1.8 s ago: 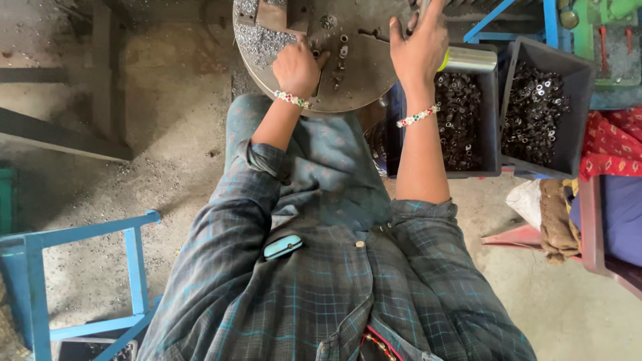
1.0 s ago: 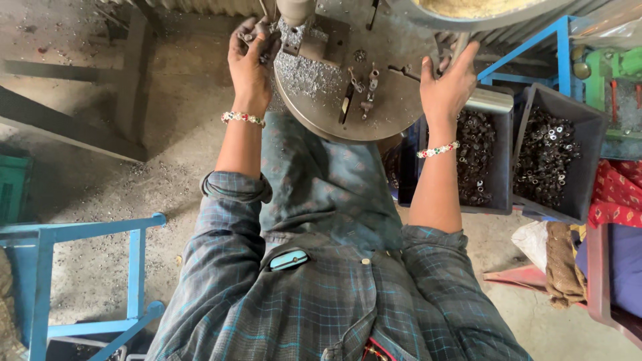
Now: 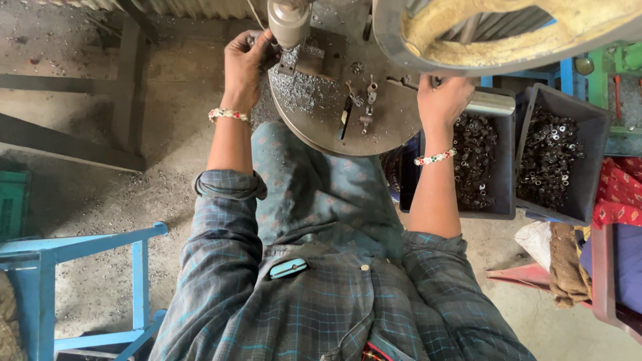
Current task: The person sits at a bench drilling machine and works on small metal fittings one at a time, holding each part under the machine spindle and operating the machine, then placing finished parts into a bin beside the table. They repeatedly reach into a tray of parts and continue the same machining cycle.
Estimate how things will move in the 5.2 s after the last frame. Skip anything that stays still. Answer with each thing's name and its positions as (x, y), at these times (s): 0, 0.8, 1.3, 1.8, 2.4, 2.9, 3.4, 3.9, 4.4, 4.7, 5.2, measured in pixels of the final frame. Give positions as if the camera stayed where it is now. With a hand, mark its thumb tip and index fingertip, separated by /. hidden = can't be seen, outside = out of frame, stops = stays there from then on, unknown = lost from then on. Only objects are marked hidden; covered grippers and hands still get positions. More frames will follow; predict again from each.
yellow handwheel with steel feed lever: (507, 25) (525, 29) (504, 10) (509, 12) (534, 41) (518, 12) (472, 24) (464, 27) (442, 24) (450, 26) (462, 12)
handful of small metal fittings: (263, 48) (266, 55) (259, 44) (259, 38) (267, 48) (270, 46) (289, 62) (306, 77) (323, 91) (308, 96) (283, 103)
left hand: (265, 31)/(266, 40) (258, 40)/(263, 40) (256, 17)/(255, 32) (262, 8)/(256, 31) (274, 27)/(269, 48) (258, 11)/(260, 39) (264, 4)/(263, 15) unknown
right hand: (424, 66)/(448, 59) (426, 28)/(455, 16) (421, 71)/(472, 43) (422, 69)/(453, 58) outside (423, 70)/(460, 54) (422, 78)/(463, 57) (421, 77)/(467, 52) (420, 67)/(463, 45) stops

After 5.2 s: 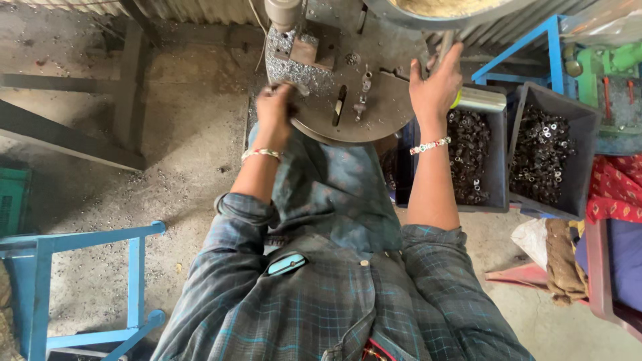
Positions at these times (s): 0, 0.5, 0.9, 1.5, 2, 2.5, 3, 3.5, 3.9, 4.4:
yellow handwheel with steel feed lever: (451, 9) (475, 8) (499, 6) (519, 17) (485, 6) (491, 0) (527, 21) outside outside (446, 4)
handful of small metal fittings: (281, 98) (259, 49) (259, 47) (263, 51) (242, 39) (263, 45) (271, 49) (193, 67) (310, 104) (353, 100)
left hand: (292, 79)/(290, 76) (262, 34)/(261, 35) (267, 27)/(270, 36) (271, 36)/(271, 40) (253, 19)/(248, 39) (271, 20)/(271, 35) (272, 26)/(277, 33) (173, 51)/(184, 52) (329, 93)/(317, 96) (366, 109)/(351, 96)
right hand: (414, 61)/(456, 37) (417, 64)/(452, 46) (413, 58)/(442, 42) outside (413, 72)/(457, 46) (414, 67)/(457, 43) outside (418, 76)/(446, 58) (418, 58)/(443, 50) (416, 56)/(439, 52)

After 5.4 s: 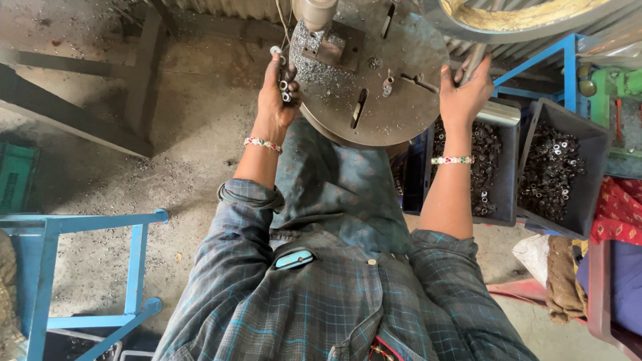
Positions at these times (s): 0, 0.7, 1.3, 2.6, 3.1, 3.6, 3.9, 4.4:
yellow handwheel with steel feed lever: (517, 14) (517, 14) (526, 16) (528, 20) (529, 17) (556, 45) (550, 20) (491, 33)
handful of small metal fittings: (286, 82) (275, 42) (282, 41) (271, 53) (286, 52) (293, 62) (292, 60) (265, 99)
left hand: (275, 55)/(282, 55) (281, 38)/(279, 28) (288, 36)/(287, 26) (267, 24)/(267, 35) (293, 24)/(289, 33) (297, 30)/(296, 39) (295, 21)/(295, 28) (259, 74)/(262, 71)
right hand: (442, 66)/(467, 61) (441, 68)/(467, 58) (442, 69)/(471, 55) (436, 85)/(476, 61) (436, 79)/(477, 59) outside (443, 9)/outside (441, 76)/(465, 75)

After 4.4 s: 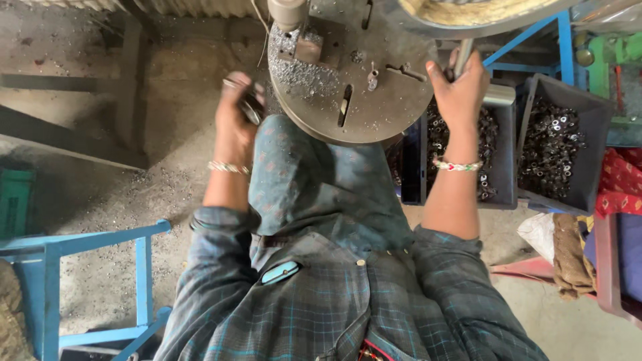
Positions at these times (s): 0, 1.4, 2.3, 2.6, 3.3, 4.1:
yellow handwheel with steel feed lever: (476, 12) (476, 3) outside outside (527, 2) (540, 3)
handful of small metal fittings: (251, 102) (346, 86) (246, 46) (253, 39) (255, 31) (269, 47)
small metal fitting: (373, 79) (351, 72) hidden hidden hidden hidden
left hand: (241, 78)/(244, 74) (339, 87)/(356, 80) (264, 44)/(258, 38) (274, 40)/(267, 30) (276, 40)/(276, 28) (273, 32)/(278, 28)
right hand: (428, 62)/(453, 58) (431, 54)/(453, 55) (432, 57)/(453, 55) (433, 58)/(454, 56) (432, 56)/(443, 56) outside

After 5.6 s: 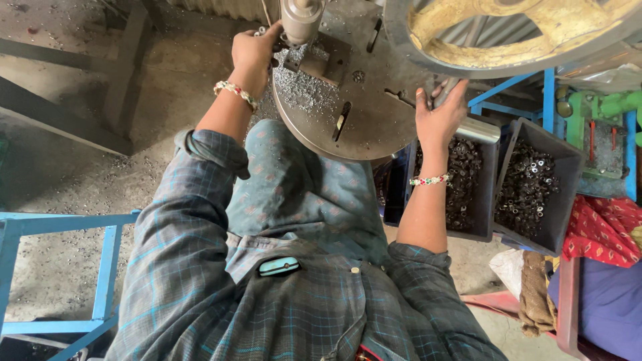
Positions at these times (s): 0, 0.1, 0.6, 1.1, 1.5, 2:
yellow handwheel with steel feed lever: (512, 26) (512, 26) (517, 49) (513, 35) (388, 40) (414, 69)
handful of small metal fittings: (263, 34) (262, 34) (268, 49) (215, 36) (258, 139) (400, 198)
left hand: (276, 23)/(266, 35) (279, 27)/(266, 38) (280, 34)/(280, 46) (201, 24)/(214, 30) (247, 117)/(254, 123) (414, 191)/(414, 187)
right hand: (419, 91)/(454, 74) (418, 91)/(453, 74) (423, 25)/(463, 9) (420, 94)/(452, 84) (409, 97)/(438, 87) (387, 88)/(420, 66)

